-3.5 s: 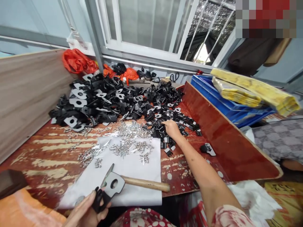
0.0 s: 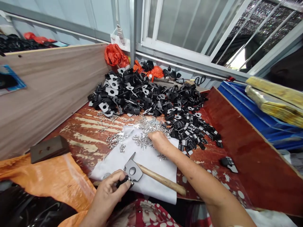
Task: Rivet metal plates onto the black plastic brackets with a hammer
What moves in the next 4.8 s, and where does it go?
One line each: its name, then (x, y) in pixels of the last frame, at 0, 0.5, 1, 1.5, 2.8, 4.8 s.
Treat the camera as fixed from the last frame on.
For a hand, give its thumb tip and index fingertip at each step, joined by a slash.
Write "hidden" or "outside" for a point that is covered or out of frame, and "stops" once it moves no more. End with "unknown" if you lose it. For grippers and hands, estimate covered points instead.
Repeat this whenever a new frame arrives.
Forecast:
wooden-handled hammer: (154, 175) (154, 175) (154, 175) (154, 175) (151, 173) (157, 181)
black bracket with holed plate: (131, 173) (132, 174) (134, 176) (128, 179) (114, 202) hidden
small black hinge clip: (128, 180) (126, 180) (127, 180) (125, 185) hidden hidden
thin metal pin: hidden hidden (152, 156) (132, 178) hidden hidden
left hand: (130, 178)/(122, 189) (127, 178)/(127, 185) (127, 177)/(130, 181) (126, 170)/(128, 176) (108, 186)/(116, 183) (140, 165)/(140, 160)
right hand: (154, 139)/(150, 142) (161, 144)/(153, 141) (151, 157)/(150, 157) (136, 175)/(133, 180) (154, 175)/(154, 175) (170, 152)/(167, 153)

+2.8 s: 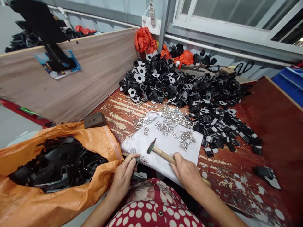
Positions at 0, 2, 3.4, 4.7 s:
wooden-handled hammer: (170, 160) (176, 169) stops
black bracket with holed plate: hidden (183, 140) (181, 158) (161, 144)
small black hinge clip: hidden hidden (183, 160) (165, 153)
left hand: (135, 159)/(140, 158) (165, 149)/(162, 145) (183, 164)/(182, 166) (165, 157)/(166, 156)
right hand: (174, 162)/(174, 162) (194, 144)/(191, 145) (185, 158)/(179, 152) (176, 142)/(176, 139)

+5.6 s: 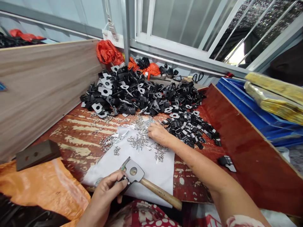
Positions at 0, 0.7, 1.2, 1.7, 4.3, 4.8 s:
black bracket with holed plate: (132, 173) (125, 167) (123, 171) (117, 177) hidden hidden
small black hinge clip: (125, 181) (117, 179) (119, 183) (111, 183) hidden hidden
thin metal pin: hidden (144, 151) (120, 177) hidden hidden hidden
black bracket with holed plate: hidden hidden hidden hidden (191, 118) (167, 139)
left hand: (128, 178)/(124, 191) (115, 166)/(119, 172) (117, 171)/(120, 176) (113, 187)/(112, 186) unknown
right hand: (148, 135)/(152, 139) (150, 154)/(144, 156) (125, 175)/(120, 181) (112, 195)/(109, 202) (190, 119)/(186, 119) (178, 135)/(171, 134)

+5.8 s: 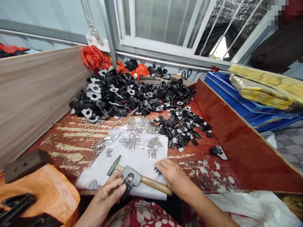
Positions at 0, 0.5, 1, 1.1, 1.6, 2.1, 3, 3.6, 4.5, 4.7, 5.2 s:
black bracket with holed plate: (129, 180) (138, 174) (132, 177) (129, 177) (122, 175) (126, 168) (115, 169) (116, 169) (111, 172) (111, 172) (105, 186)
small black hinge clip: (158, 170) (140, 174) (133, 179) (131, 180) (122, 177) (118, 178) (111, 178) (111, 178) (107, 182) (108, 182) (101, 187)
left hand: (128, 183)/(128, 185) (137, 182)/(140, 183) (130, 181)/(134, 184) (128, 181)/(132, 186) (121, 181)/(123, 185) (128, 174)/(125, 188) (112, 173)/(113, 177) (111, 174)/(113, 177) (105, 171)/(110, 174) (104, 171)/(109, 173) (102, 185)/(105, 188)
right hand: (163, 170)/(155, 168) (143, 170)/(135, 170) (137, 184)/(127, 179) (136, 184)/(125, 179) (144, 139)/(141, 140) (127, 188)/(118, 183) (138, 142)/(137, 144) (143, 141)/(142, 145) (115, 172)/(105, 169) (115, 173)/(104, 171) (104, 193)/(95, 198)

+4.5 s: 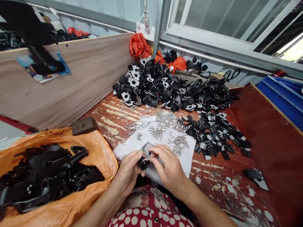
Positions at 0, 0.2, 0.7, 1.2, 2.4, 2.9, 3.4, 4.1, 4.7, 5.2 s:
wooden-handled hammer: (144, 148) (144, 148) (144, 148) (159, 164) (157, 162) (164, 172) stops
black bracket with holed plate: (147, 156) (147, 155) (142, 166) (133, 184) hidden hidden hidden hidden hidden hidden
black bracket with holed plate: hidden hidden hidden hidden hidden (175, 106) (167, 142) (155, 161) (165, 161) (158, 160)
small black hinge clip: hidden hidden hidden hidden hidden hidden hidden (208, 124) (166, 161) (159, 162)
left hand: (144, 153)/(145, 157) (143, 153)/(144, 156) (140, 164)/(140, 168) (128, 169)/(133, 167) unknown
right hand: (154, 157)/(146, 152) (153, 158)/(145, 153) (143, 172)/(136, 173) (165, 170)/(166, 168) (159, 172)/(158, 163) (179, 108)/(176, 103) (172, 138)/(166, 128) (212, 131)/(205, 124) (170, 158)/(162, 155) (165, 162)/(154, 157)

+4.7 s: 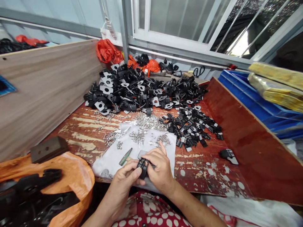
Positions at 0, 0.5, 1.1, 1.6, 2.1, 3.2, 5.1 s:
black bracket with holed plate: (143, 165) (136, 165) (130, 158) (129, 164) (127, 160) (124, 167) hidden
small black hinge clip: (144, 164) (138, 167) (136, 169) (130, 172) (121, 168) (120, 175) hidden
left hand: (144, 168)/(145, 171) (137, 167)/(138, 170) (137, 175)/(138, 175) (131, 170)/(126, 178) (119, 161)/(122, 165) (113, 171)/(118, 172) unknown
right hand: (148, 160)/(140, 159) (144, 165)/(133, 163) (142, 172)/(146, 166) (152, 132)/(150, 134) (153, 133)/(149, 134) (129, 170)/(123, 174) (148, 109)/(149, 106)

